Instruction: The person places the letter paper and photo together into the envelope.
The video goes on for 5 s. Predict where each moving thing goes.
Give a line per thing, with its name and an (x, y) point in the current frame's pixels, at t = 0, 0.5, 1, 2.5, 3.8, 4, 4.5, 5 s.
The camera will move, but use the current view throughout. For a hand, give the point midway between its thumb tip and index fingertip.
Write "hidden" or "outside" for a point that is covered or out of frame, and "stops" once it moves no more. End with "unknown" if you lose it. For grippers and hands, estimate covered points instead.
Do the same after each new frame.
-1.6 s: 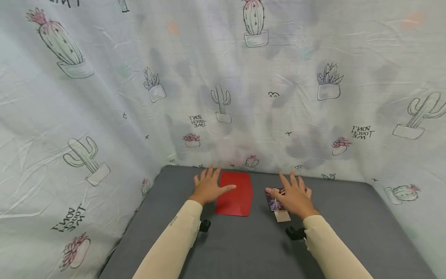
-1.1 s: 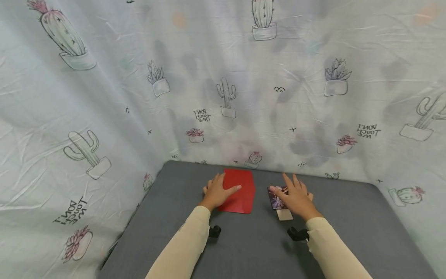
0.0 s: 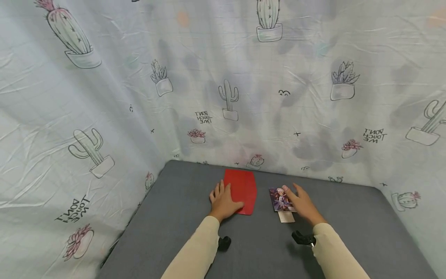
colorful illustrated photo: (282, 200) (282, 200) (282, 200) (277, 200) (279, 192) (277, 190) (274, 189) (271, 190)
right hand: (289, 186) (295, 186) (298, 186) (288, 194) (289, 187) (287, 186) (285, 184) (281, 186)

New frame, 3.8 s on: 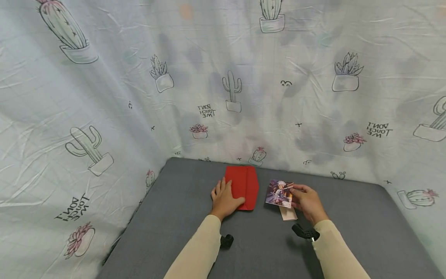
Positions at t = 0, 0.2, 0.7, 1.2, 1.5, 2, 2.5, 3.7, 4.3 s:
colorful illustrated photo: (279, 194) (278, 192) (275, 191) (272, 192) (269, 194) (264, 196) (260, 198) (255, 199) (252, 199)
right hand: (290, 189) (288, 188) (286, 186) (282, 188) (279, 189) (274, 191) (270, 193) (264, 195) (261, 195)

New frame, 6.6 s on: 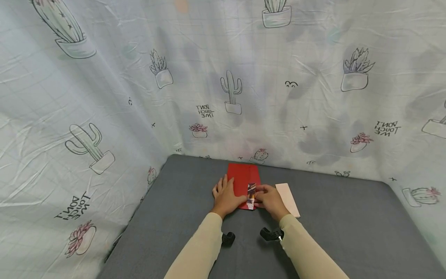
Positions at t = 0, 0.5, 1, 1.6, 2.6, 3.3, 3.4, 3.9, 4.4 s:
right hand: (254, 193) (253, 193) (251, 193) (249, 194) (251, 191) (260, 190) (262, 189) (273, 187) (284, 188)

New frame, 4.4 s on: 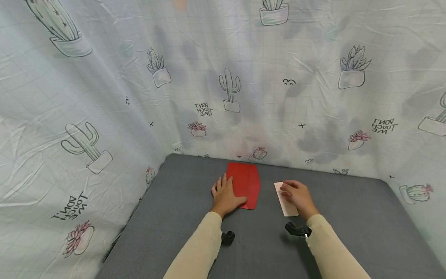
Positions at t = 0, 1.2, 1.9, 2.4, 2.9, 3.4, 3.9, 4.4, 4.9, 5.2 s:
folded pale pink letter paper: (286, 199) (284, 200) (285, 200) (286, 198) (286, 198) (286, 196) (284, 195) (282, 194) (280, 194) (278, 194)
right hand: (282, 185) (290, 192) (290, 196) (291, 195) (291, 194) (291, 192) (291, 191) (288, 190) (286, 191) (284, 190)

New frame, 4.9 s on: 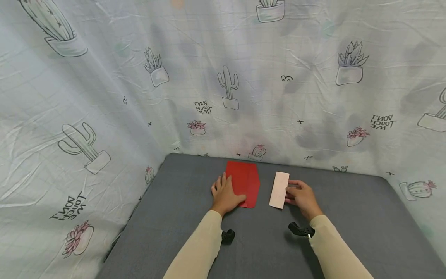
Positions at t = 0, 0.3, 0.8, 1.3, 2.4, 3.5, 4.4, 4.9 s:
folded pale pink letter paper: (279, 190) (277, 190) (273, 190) (268, 190) (261, 190) (256, 191) (254, 192) (252, 192)
right hand: (286, 187) (283, 187) (279, 187) (275, 186) (268, 189) (262, 190) (259, 190) (257, 190)

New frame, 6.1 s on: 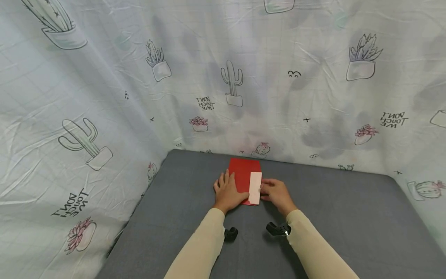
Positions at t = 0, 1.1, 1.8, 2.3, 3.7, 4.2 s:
right hand: (259, 185) (255, 187) (254, 186) (253, 187) (250, 191) (249, 189)

